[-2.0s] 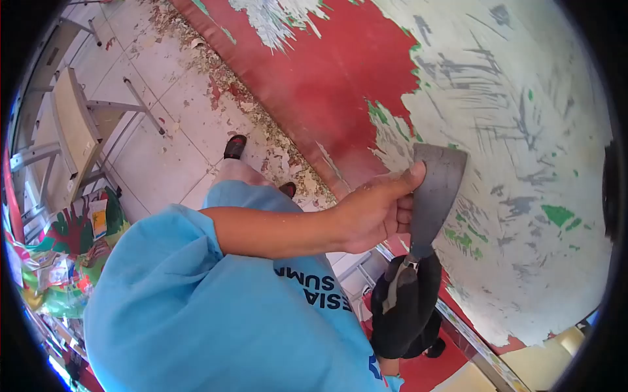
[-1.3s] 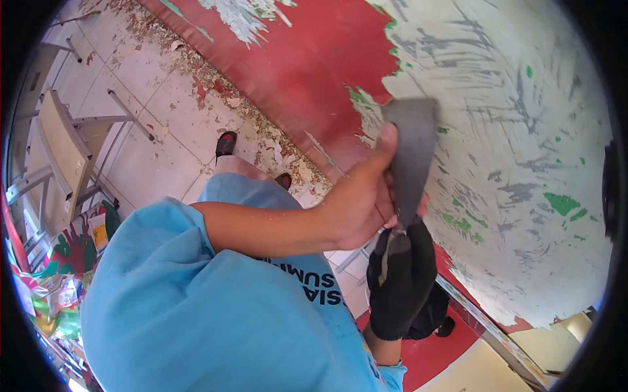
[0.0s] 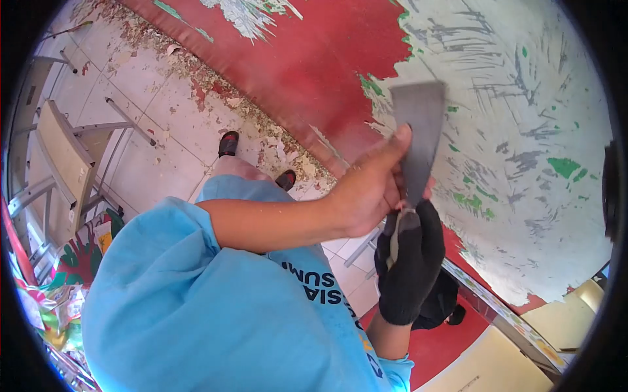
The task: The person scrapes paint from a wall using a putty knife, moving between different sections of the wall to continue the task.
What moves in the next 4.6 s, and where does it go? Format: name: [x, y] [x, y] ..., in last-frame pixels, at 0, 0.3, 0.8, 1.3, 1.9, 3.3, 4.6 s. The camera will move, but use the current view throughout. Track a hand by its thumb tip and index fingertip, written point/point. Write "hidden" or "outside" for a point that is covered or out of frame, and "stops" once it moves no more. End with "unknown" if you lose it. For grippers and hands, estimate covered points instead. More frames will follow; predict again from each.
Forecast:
metal putty knife with pale handle: [416, 171] [422, 184] [390, 140] [402, 138] [439, 163] [440, 168] [408, 171]
left hand: [399, 122]/[422, 149] [395, 122]/[425, 155] [375, 98]/[401, 129] [395, 105]/[421, 138] [420, 116]/[450, 153] [410, 100]/[445, 131] [393, 122]/[416, 152]
right hand: [412, 213]/[404, 197] [412, 220]/[406, 203] [396, 195]/[390, 182] [400, 204]/[406, 187] [428, 223]/[420, 209] [408, 216]/[415, 202] [387, 213]/[387, 201]

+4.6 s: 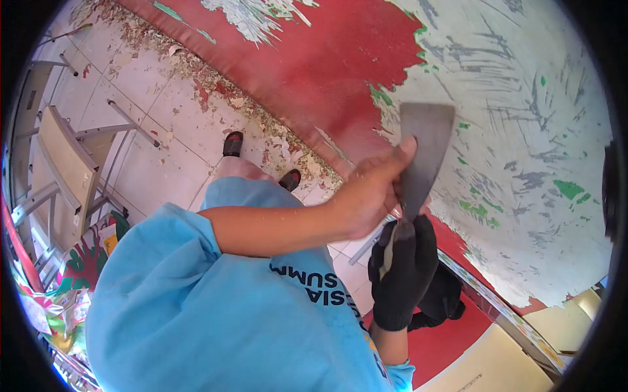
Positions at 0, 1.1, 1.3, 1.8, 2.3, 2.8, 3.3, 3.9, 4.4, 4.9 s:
metal putty knife with pale handle: [417, 183] [404, 164] [408, 178] [400, 162] [405, 151] [395, 154] [423, 192] [438, 183] [447, 185] [447, 170]
left hand: [403, 135]/[425, 165] [393, 118]/[413, 147] [394, 124]/[411, 155] [386, 120]/[408, 143] [392, 112]/[414, 138] [377, 114]/[401, 139] [390, 91]/[429, 121] [414, 114]/[451, 158] [426, 117]/[459, 157] [420, 106]/[455, 145]
right hand: [396, 224]/[395, 211] [396, 199]/[386, 196] [402, 204]/[391, 202] [397, 196]/[387, 193] [402, 184]/[389, 189] [388, 194]/[380, 191] [410, 260]/[424, 214] [430, 251]/[435, 209] [444, 249]/[441, 217] [444, 232]/[432, 208]

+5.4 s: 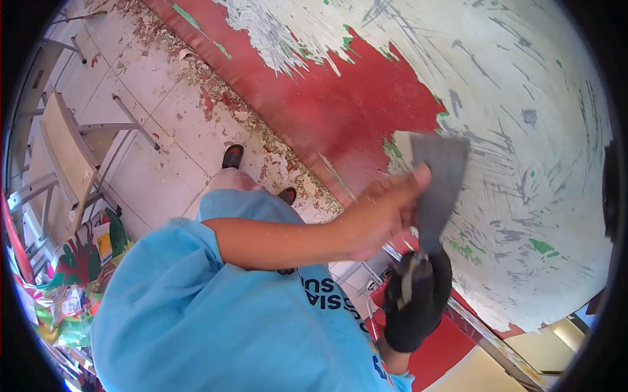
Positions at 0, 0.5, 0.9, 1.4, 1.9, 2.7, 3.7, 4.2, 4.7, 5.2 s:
metal putty knife with pale handle: [433, 214] [453, 225] [447, 221] [438, 207] [403, 192] [315, 213] [207, 103] [204, 66] [218, 17] outside
left hand: [415, 160]/[435, 178] [438, 169]/[455, 199] [433, 171]/[454, 202] [425, 159]/[449, 184] [383, 122]/[407, 150] [294, 137]/[311, 148] [208, 79]/[228, 65] [207, 27]/[220, 39] [221, 11]/[226, 18] outside
right hand: [420, 255]/[417, 243] [425, 274]/[432, 248] [431, 279]/[435, 257] [430, 262]/[427, 241] [401, 244]/[399, 217] [321, 263]/[307, 238] [194, 139]/[208, 112] [180, 107]/[198, 82] [204, 71]/[221, 47] outside

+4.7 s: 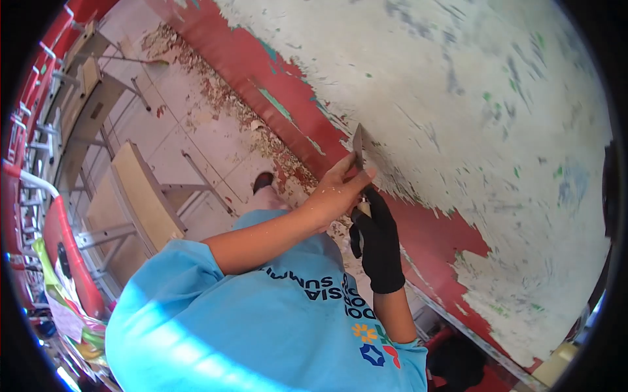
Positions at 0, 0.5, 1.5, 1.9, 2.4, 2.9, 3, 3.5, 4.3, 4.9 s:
metal putty knife with pale handle: [360, 165] [349, 135] [340, 128] [340, 154] [347, 150] [341, 152] [342, 147] [338, 145] [333, 142] [349, 146]
left hand: [370, 169]/[356, 157] [357, 142]/[365, 137] [348, 125]/[350, 135] [348, 134]/[347, 150] [355, 134]/[359, 149] [349, 134]/[347, 150] [351, 131]/[349, 147] [349, 124]/[345, 145] [338, 135]/[343, 146] [350, 133]/[347, 148]
right hand: [360, 216]/[363, 191] [376, 175]/[361, 173] [361, 151]/[340, 142] [354, 160]/[332, 149] [364, 147]/[336, 128] [355, 153]/[331, 136] [355, 145]/[330, 130] [357, 143]/[332, 130] [341, 142]/[324, 137] [362, 155]/[342, 133]

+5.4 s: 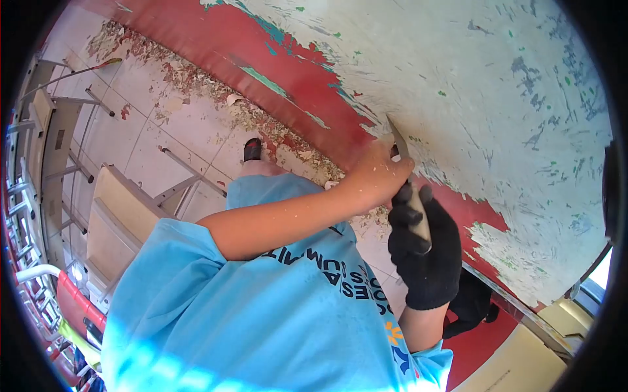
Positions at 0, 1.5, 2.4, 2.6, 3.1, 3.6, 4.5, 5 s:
metal putty knife with pale handle: [406, 169] [396, 164] [352, 130] [391, 157] [398, 164] [388, 159] [399, 160] [360, 136]
left hand: [412, 158]/[412, 160] [400, 163]/[392, 150] [358, 132]/[349, 129] [395, 157]/[379, 134] [400, 167]/[384, 146] [397, 166]/[390, 160] [399, 156]/[394, 146] [374, 138]/[371, 130]
right hand: [434, 191]/[416, 190] [412, 199]/[397, 201] [370, 157]/[359, 156] [393, 199]/[389, 193] [408, 195]/[396, 195] [401, 192]/[392, 195] [420, 195]/[405, 185] [393, 172]/[381, 160]

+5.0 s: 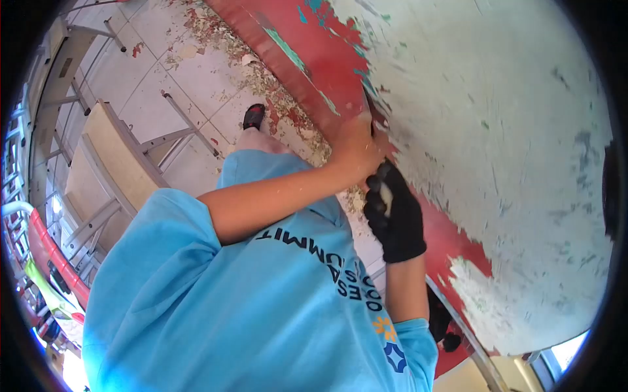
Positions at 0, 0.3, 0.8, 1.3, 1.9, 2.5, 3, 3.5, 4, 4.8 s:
metal putty knife with pale handle: [374, 135] [389, 149] [406, 164] [403, 170] [397, 158] [393, 151] [390, 143] [395, 140] stops
left hand: [389, 143]/[387, 133] [399, 157]/[395, 144] [408, 170]/[398, 144] [404, 164]/[394, 163] [403, 150]/[395, 152] [391, 141]/[387, 137] [400, 148]/[393, 147] [402, 143]/[394, 143] [401, 141]/[388, 145] [397, 136]/[390, 135]
right hand: [399, 186]/[389, 168] [397, 209]/[403, 178] [406, 208]/[396, 195] [411, 208]/[397, 190] [413, 200]/[399, 181] [410, 184]/[395, 173] [415, 185]/[396, 169] [414, 186]/[399, 169] [418, 183]/[402, 173] [417, 179]/[397, 162]

